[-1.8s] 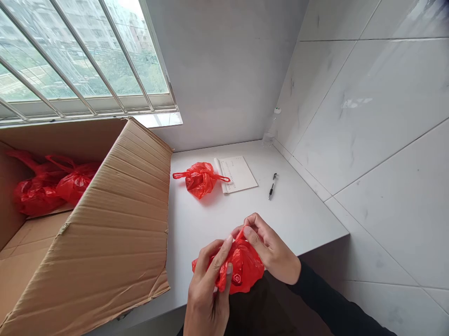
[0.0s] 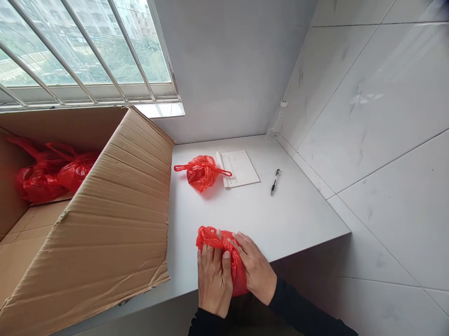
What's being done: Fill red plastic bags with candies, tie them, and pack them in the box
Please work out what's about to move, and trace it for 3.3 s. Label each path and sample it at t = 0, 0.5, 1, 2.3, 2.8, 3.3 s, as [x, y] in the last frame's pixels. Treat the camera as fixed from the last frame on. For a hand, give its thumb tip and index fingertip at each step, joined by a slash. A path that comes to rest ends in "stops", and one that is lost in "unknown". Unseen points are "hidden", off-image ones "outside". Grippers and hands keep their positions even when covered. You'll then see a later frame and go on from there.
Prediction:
red plastic bag of candies: [224, 257] [225, 253] [220, 249] hidden [91, 148] [80, 133]
left hand: [226, 252]/[225, 231] [217, 241]/[217, 225] [201, 242]/[199, 229] unknown
right hand: [237, 260]/[228, 239] [235, 265]/[223, 244] [250, 253]/[232, 237] unknown

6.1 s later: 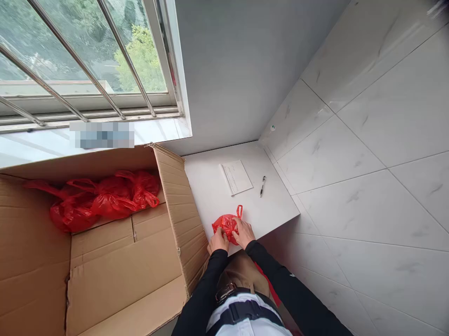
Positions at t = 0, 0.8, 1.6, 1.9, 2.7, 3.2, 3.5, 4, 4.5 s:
red plastic bag of candies: [227, 228] [242, 228] [242, 230] [236, 229] [240, 237] [240, 234] [242, 230] [244, 231] [250, 236]
left hand: [226, 234]/[222, 232] [234, 226]/[229, 219] [237, 234]/[233, 231] [222, 224]/[221, 223] [227, 234]/[223, 233] [226, 228]/[223, 227] [227, 225]/[224, 224] [237, 228]/[235, 226] [239, 234]/[235, 226]
right hand: [230, 229]/[231, 220] [248, 221]/[250, 215] [245, 229]/[243, 223] [242, 239]/[243, 234] [236, 239]/[237, 233] unknown

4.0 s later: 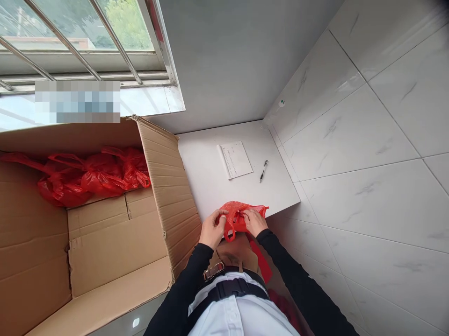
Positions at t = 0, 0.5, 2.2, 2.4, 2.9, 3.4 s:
red plastic bag of candies: [237, 217] [242, 223] [148, 314] outside [134, 280] [151, 303]
left hand: [229, 215]/[227, 212] [229, 223]/[226, 213] [230, 302]/[235, 292] [212, 292]/[213, 309] [159, 272]/[188, 267] [139, 270]/[144, 256]
right hand: [244, 213]/[244, 210] [268, 218]/[268, 212] [212, 302]/[197, 294] [205, 284]/[194, 247] [185, 263]/[186, 243] [147, 267]/[149, 257]

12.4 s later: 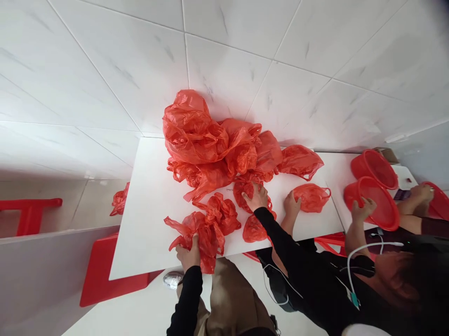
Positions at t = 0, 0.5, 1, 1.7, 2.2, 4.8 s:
bunch of red plastic bags: [207, 229] [209, 222] [212, 222] [205, 234] [203, 241] hidden
left hand: [192, 239]/[185, 240] [199, 232]/[188, 231] [198, 234]/[188, 234] [195, 236]/[194, 231] [191, 246]/[189, 240] unknown
right hand: [243, 194]/[245, 187] [241, 204]/[242, 198] [268, 193]/[268, 190] [210, 225]/[209, 215] [211, 232]/[211, 221] unknown

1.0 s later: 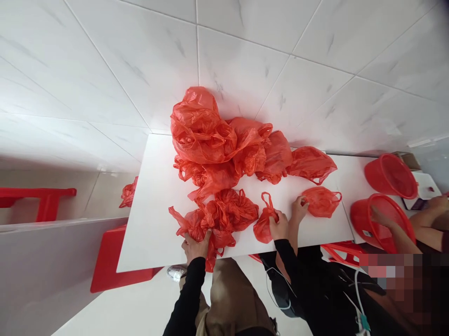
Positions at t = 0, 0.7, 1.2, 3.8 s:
bunch of red plastic bags: [216, 221] [210, 234] [207, 240] hidden
left hand: [202, 233]/[192, 232] [200, 235]/[199, 230] [195, 246]/[194, 239] unknown
right hand: [275, 196]/[276, 192] [215, 225]/[214, 215] [216, 232]/[216, 221] unknown

